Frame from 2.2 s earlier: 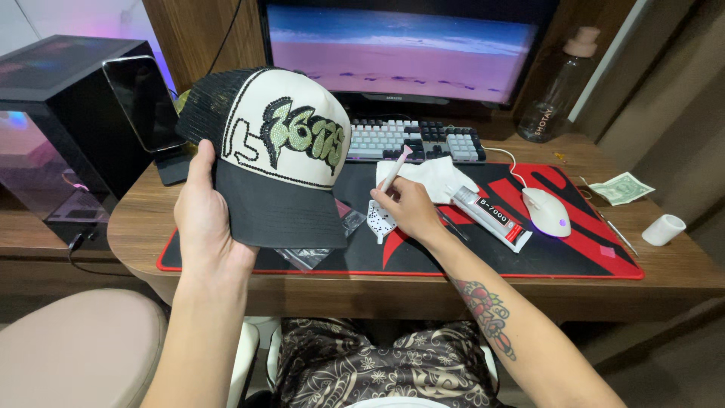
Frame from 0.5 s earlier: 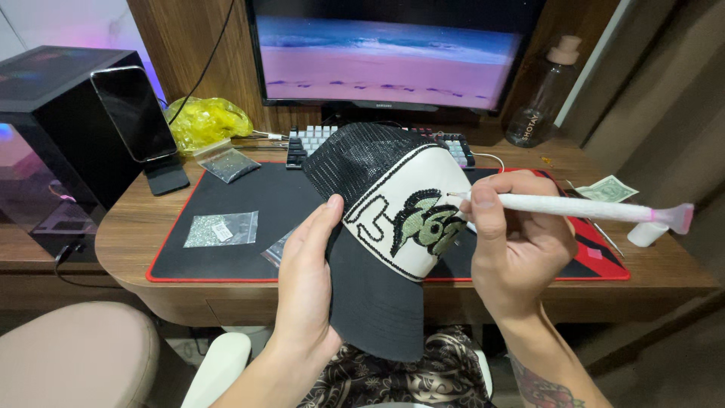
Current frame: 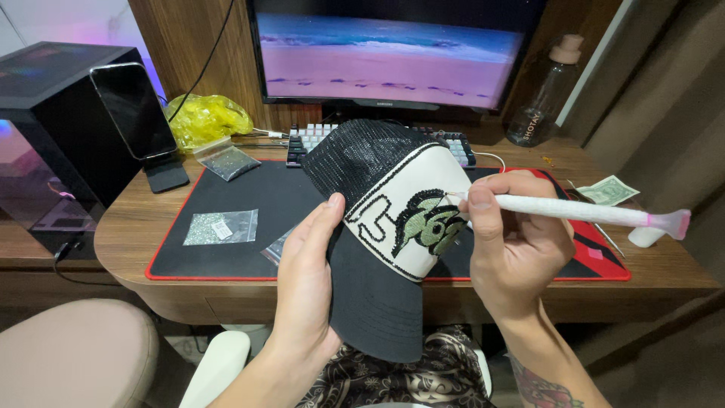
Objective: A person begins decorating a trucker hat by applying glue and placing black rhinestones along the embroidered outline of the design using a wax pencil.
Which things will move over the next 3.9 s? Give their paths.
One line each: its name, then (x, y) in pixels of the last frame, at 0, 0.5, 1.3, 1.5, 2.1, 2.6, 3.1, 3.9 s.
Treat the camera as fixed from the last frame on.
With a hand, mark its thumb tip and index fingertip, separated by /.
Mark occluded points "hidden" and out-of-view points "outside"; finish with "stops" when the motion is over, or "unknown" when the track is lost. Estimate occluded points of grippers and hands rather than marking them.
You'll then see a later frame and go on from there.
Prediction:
black and white trucker hat: (383, 230) (384, 232) (383, 233) (383, 233) (385, 232) (322, 189) (255, 158) (267, 164)
white wax pencil with pink end: (566, 210) (563, 209) (561, 209) (559, 208) (566, 196) (512, 165) (396, 178) (385, 178)
left hand: (340, 199)/(358, 212) (340, 199)/(356, 210) (340, 198)/(358, 212) (340, 199)/(358, 212) (338, 198)/(356, 208) (278, 163)/(296, 173) (196, 143)/(215, 145) (207, 146)/(227, 145)
right hand: (482, 187)/(484, 195) (482, 186)/(482, 195) (480, 188)/(479, 195) (478, 186)/(478, 195) (488, 180)/(489, 191) (457, 164)/(454, 170) (373, 193)/(375, 196) (366, 200)/(369, 203)

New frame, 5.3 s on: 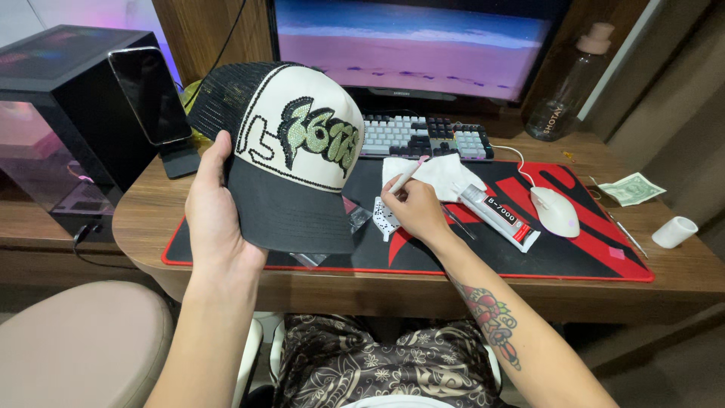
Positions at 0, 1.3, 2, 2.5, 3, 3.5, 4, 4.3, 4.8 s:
black and white trucker hat: (283, 153) (289, 157) (348, 183) (390, 215) stops
white wax pencil with pink end: (406, 178) (405, 176) (543, 177) (593, 241) (606, 235) (604, 233) (598, 232) stops
left hand: (226, 135)/(246, 134) (233, 137)/(254, 136) (297, 158)/(314, 166) (336, 182)/(360, 185) (344, 188)/(362, 200) (344, 189)/(360, 206) (343, 188)/(361, 208) (342, 189)/(362, 206) (343, 189)/(366, 202)
right hand: (384, 199)/(383, 197) (384, 194)/(385, 195) (477, 176)/(474, 176) (494, 198)/(496, 198) (506, 192)/(511, 196) (505, 191)/(510, 195) (502, 191)/(504, 195) stops

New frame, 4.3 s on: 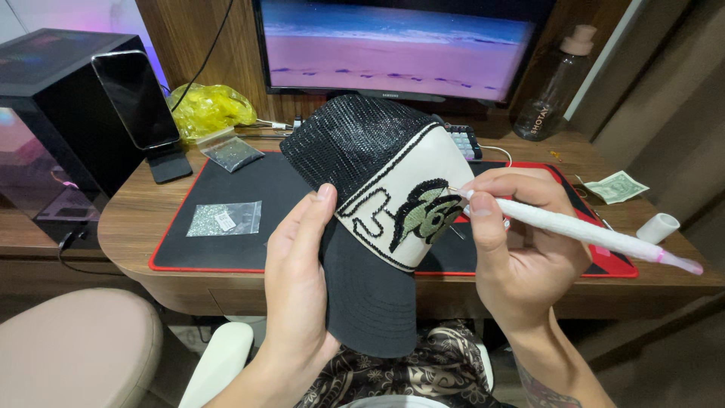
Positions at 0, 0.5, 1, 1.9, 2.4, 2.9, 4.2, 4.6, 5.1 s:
white wax pencil with pink end: (575, 229) (574, 227) (574, 222) (568, 220) (565, 219) (562, 216) (558, 214) (556, 214) (550, 220)
right hand: (484, 190)/(487, 194) (481, 190)/(483, 194) (485, 190)/(491, 191) (478, 188)/(480, 190) (478, 186)/(482, 189) (476, 186)/(478, 189) (475, 186)/(475, 189) (472, 187)/(473, 187) (466, 189)/(467, 186)

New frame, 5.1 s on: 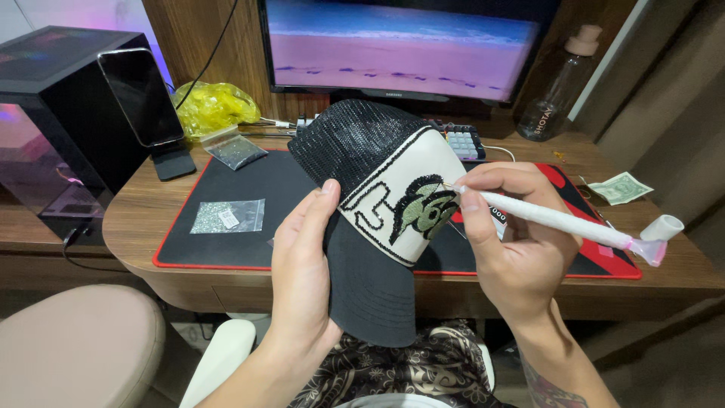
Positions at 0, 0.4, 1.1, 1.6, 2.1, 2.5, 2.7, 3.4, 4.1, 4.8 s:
black and white trucker hat: (378, 213) (378, 213) (380, 215) (392, 228) (395, 219) (384, 202) (381, 213) (374, 220) (402, 206) (402, 209)
white wax pencil with pink end: (554, 220) (547, 231) (539, 248) (579, 202) (579, 196) (530, 216) (503, 223) (474, 264) (475, 315) (475, 313)
left hand: (333, 186)/(350, 202) (330, 186)/(344, 206) (334, 186)/(348, 206) (334, 185)/(360, 186) (335, 183)/(359, 184) (332, 182)/(343, 194) (336, 189)/(337, 214) (340, 212)/(361, 211) (394, 271)/(404, 258) (378, 260)/(396, 260)
right hand: (470, 188)/(471, 185) (467, 192)/(465, 190) (466, 203)/(463, 205) (513, 203)/(517, 189) (518, 190)/(515, 185) (496, 225)/(484, 210) (467, 233)/(459, 211) (430, 271)/(432, 254) (435, 306)/(445, 297) (428, 299)/(436, 294)

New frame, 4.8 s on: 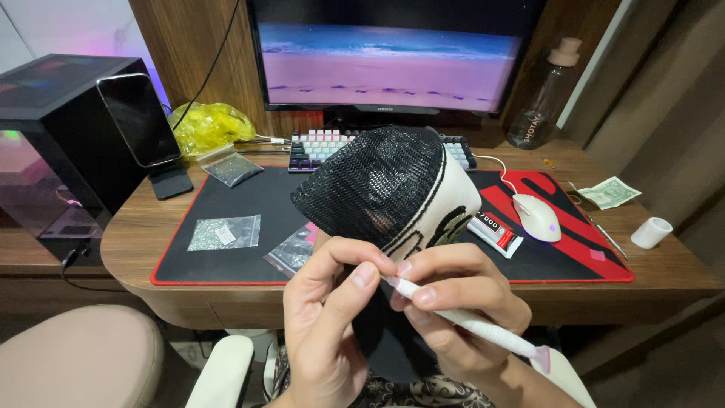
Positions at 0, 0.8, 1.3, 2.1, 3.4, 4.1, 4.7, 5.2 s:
black and white trucker hat: (389, 221) (388, 221) (377, 236) (387, 241) (259, 160) (324, 195) (381, 230) (385, 236)
white wax pencil with pink end: (464, 321) (467, 310) (545, 270) (568, 254) (413, 251) stops
metal tweezers: hidden hidden hidden hidden (434, 225) (471, 169) (581, 227) (550, 232)
left hand: (366, 271)/(385, 270) (365, 267)/(386, 261) (333, 212)/(330, 187) (326, 212)/(323, 199) (192, 145)/(163, 151) (258, 160)/(291, 151) (322, 191)/(341, 181) (335, 199)/(343, 187)
right hand: (417, 308)/(424, 302) (423, 303)/(427, 293) (513, 261)/(517, 243) (503, 219)/(501, 205) (438, 216)/(435, 203) (483, 176)/(483, 155) (556, 213)/(548, 200) (506, 214)/(500, 195)

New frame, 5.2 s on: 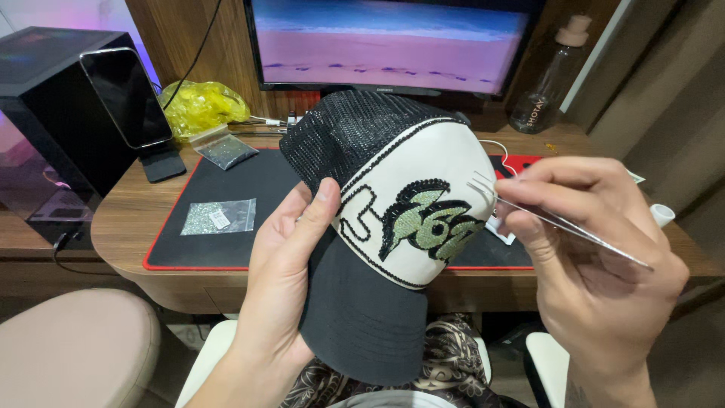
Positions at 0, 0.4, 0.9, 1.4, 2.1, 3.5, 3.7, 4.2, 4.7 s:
black and white trucker hat: (385, 227) (390, 231) (389, 233) (389, 234) (389, 234) (371, 211) (365, 206) (369, 210) (374, 211)
metal tweezers: (561, 224) (575, 254) (563, 252) (564, 254) (565, 253) (542, 152) (520, 148) (509, 198) (513, 205)
left hand: (333, 187)/(342, 174) (335, 193)/(332, 181) (336, 197)/(348, 165) (337, 198)/(349, 161) (336, 199)/(348, 164) (327, 174)/(335, 167) (326, 172)/(333, 165) (330, 175)/(337, 162) (335, 183)/(336, 160)
right hand: (514, 205)/(509, 185) (526, 227)/(525, 219) (515, 231)/(515, 220) (513, 232)/(519, 222) (512, 228)/(518, 220) (518, 142)/(511, 144) (498, 142)/(494, 144) (475, 187)/(470, 185) (478, 194)/(480, 192)

